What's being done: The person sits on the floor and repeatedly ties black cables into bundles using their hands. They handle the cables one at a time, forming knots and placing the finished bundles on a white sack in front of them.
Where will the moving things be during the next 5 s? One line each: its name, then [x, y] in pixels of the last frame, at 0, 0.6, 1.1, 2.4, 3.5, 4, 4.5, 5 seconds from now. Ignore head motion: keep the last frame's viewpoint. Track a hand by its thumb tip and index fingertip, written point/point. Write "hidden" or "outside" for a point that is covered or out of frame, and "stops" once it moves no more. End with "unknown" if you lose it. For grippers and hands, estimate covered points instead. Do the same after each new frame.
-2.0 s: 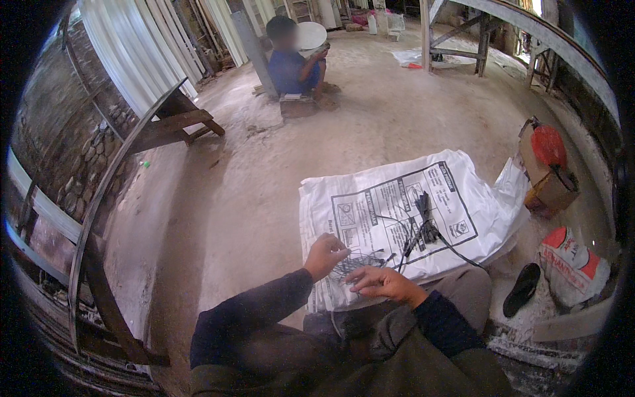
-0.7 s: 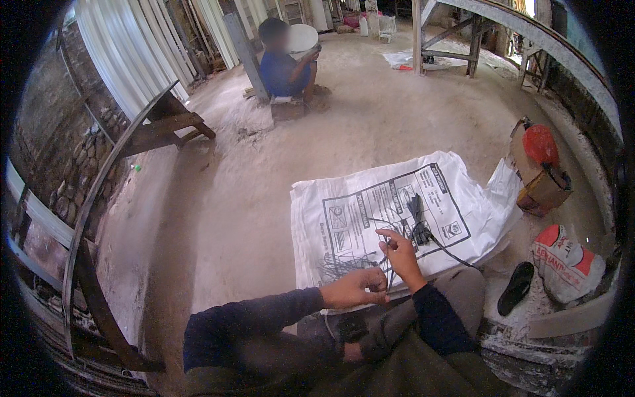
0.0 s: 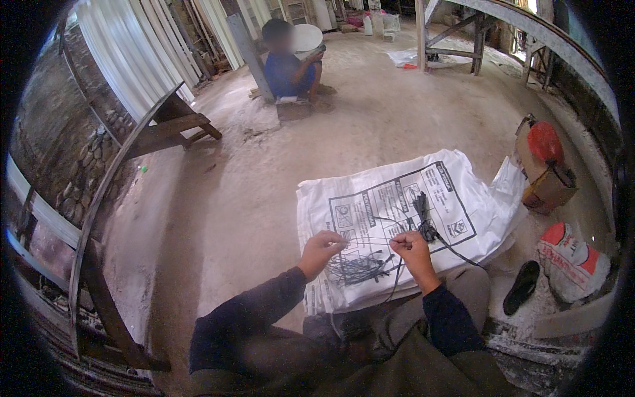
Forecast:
thin black cable strand: [369, 241] [345, 262] [333, 282] hidden hidden hidden hidden hidden
flat black cable strip: hidden hidden hidden [390, 233] [373, 255] [377, 235] [375, 226] [376, 255]
left hand: [344, 246]/[344, 245] [329, 248]/[324, 248] [323, 263]/[317, 260] [341, 255]/[345, 230] [369, 260]/[376, 241] [321, 236]/[325, 230] [312, 241]/[311, 239] [370, 265]/[370, 264]
right hand: [393, 243]/[394, 239] [368, 278]/[373, 274] [349, 309]/[354, 306] [396, 259]/[395, 250] [383, 265]/[382, 259] [449, 224]/[443, 244] [457, 221]/[445, 213] [380, 260]/[379, 259]

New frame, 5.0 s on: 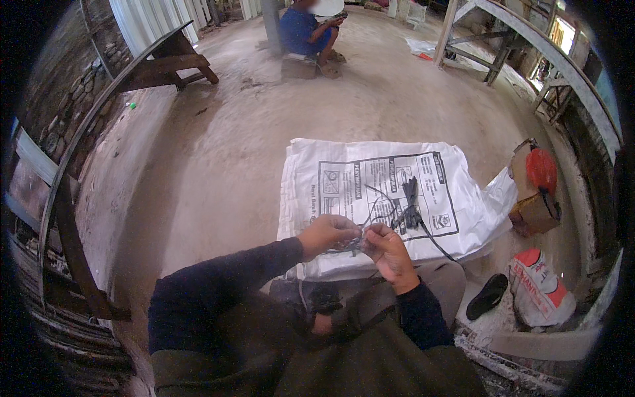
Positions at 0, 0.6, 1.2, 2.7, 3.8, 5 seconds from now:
left hand: [355, 237]/[355, 236] [358, 243]/[357, 241] [359, 236]/[360, 238] [358, 233]/[352, 229] [359, 238]/[357, 213] [357, 232]/[351, 208]

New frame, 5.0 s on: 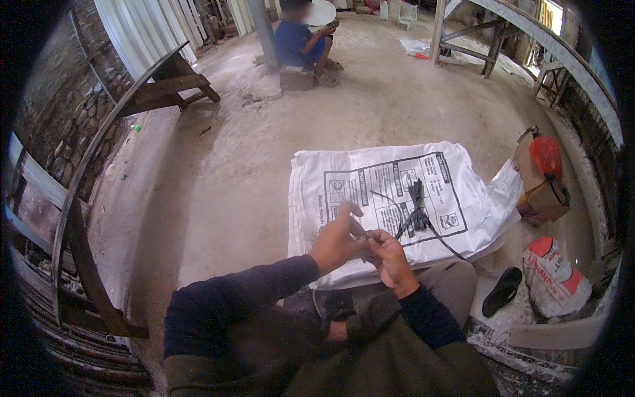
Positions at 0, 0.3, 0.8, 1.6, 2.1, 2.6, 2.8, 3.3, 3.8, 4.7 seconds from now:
left hand: [362, 238]/[355, 216] [361, 238]/[355, 217] [362, 237]/[362, 226] [365, 240]/[365, 233] [359, 237]/[362, 232] [349, 229]/[353, 225] [351, 240]/[355, 232] [344, 244]/[346, 242] [344, 235]/[351, 233] [335, 224]/[332, 217]
right hand: [368, 240]/[365, 237] [368, 240]/[367, 236] [370, 239]/[369, 237] [374, 239]/[373, 236] [371, 241]/[377, 237] [369, 246]/[374, 239] [364, 247]/[365, 237] [362, 250]/[364, 241] [362, 251]/[368, 245] [378, 246]/[371, 237]

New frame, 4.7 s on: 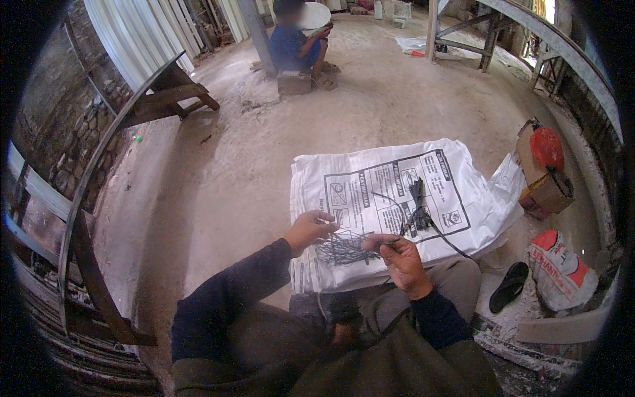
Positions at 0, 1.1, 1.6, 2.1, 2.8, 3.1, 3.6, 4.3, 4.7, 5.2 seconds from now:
flat black cable strip: [363, 238] [370, 232] [368, 241] [394, 232] [363, 245] [371, 240] [393, 228] [358, 249] [375, 243] [385, 224]
left hand: [336, 227]/[333, 220] [327, 213]/[322, 210] [343, 237]/[339, 234] [363, 256]/[354, 257] [340, 231]/[330, 231] [354, 249]/[350, 245] [357, 250]/[356, 250] [335, 222]/[331, 218] [360, 256]/[361, 256] [345, 231]/[341, 232]
right hand: [378, 248]/[371, 240] [384, 240]/[385, 241] [375, 264]/[381, 258] [404, 223]/[406, 220] [383, 270]/[374, 264] [378, 249]/[385, 244] [404, 225]/[404, 217] [369, 280]/[360, 268] [377, 243]/[382, 241] [397, 227]/[396, 224]

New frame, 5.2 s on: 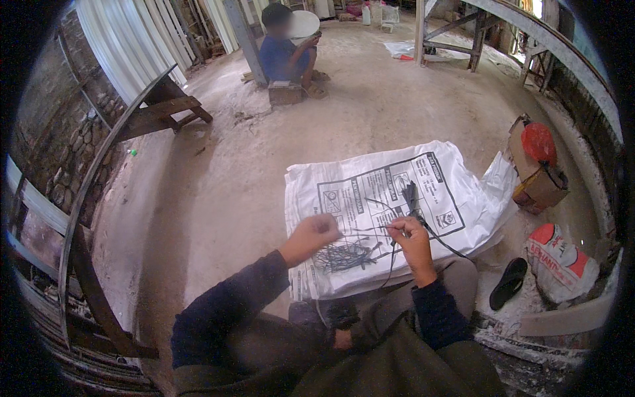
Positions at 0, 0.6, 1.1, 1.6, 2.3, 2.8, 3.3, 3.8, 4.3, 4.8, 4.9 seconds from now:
flat black cable strip: [378, 228] [361, 249] [387, 240] [346, 254] [369, 247] [385, 237] [348, 250] [366, 248] [381, 232] [336, 263] [339, 264]
left hand: [338, 237]/[334, 238] [333, 237]/[329, 237] [358, 285]/[357, 282] [325, 229]/[319, 231] [352, 264]/[352, 260] [356, 259]/[351, 257] [325, 230]/[320, 231] [350, 261]/[351, 258] [345, 247]/[344, 246] [327, 231]/[320, 233] [329, 234]/[322, 235]
right hand: [390, 232]/[389, 229] [367, 269]/[371, 263] [390, 231]/[393, 228] [364, 288]/[355, 278] [373, 247]/[380, 245] [393, 228]/[393, 223] [362, 278]/[353, 276] [372, 249]/[380, 248] [391, 231]/[392, 224] [349, 294]/[341, 287] [350, 294]/[345, 287]

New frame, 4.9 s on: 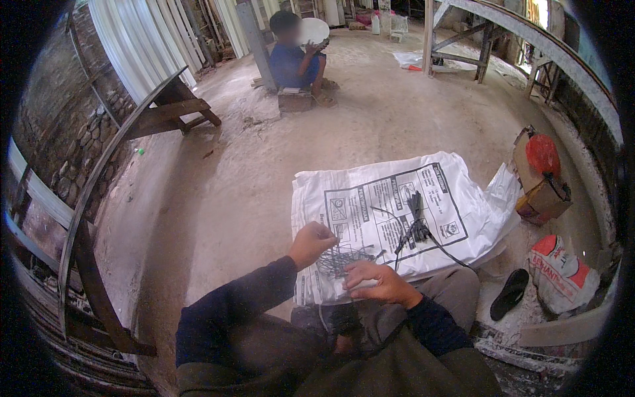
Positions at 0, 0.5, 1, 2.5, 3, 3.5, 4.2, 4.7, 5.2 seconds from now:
flat black cable strip: [344, 270] [359, 263] [392, 254] [376, 253] [390, 247] [352, 258] [373, 251] [391, 254] [384, 251]
left hand: [336, 240]/[329, 241] [343, 252]/[340, 250] [378, 288]/[375, 283] [367, 267]/[365, 264] [376, 276]/[372, 273] [329, 223]/[323, 224] [352, 248]/[351, 246] [381, 285]/[379, 283] [381, 285]/[371, 280]
right hand: [355, 299]/[349, 292] [363, 271]/[367, 267] [392, 238]/[390, 232] [380, 250]/[386, 249] [395, 235]/[394, 230] [367, 283]/[359, 276] [375, 254]/[381, 253] [389, 239]/[395, 238] [381, 234]/[383, 233]

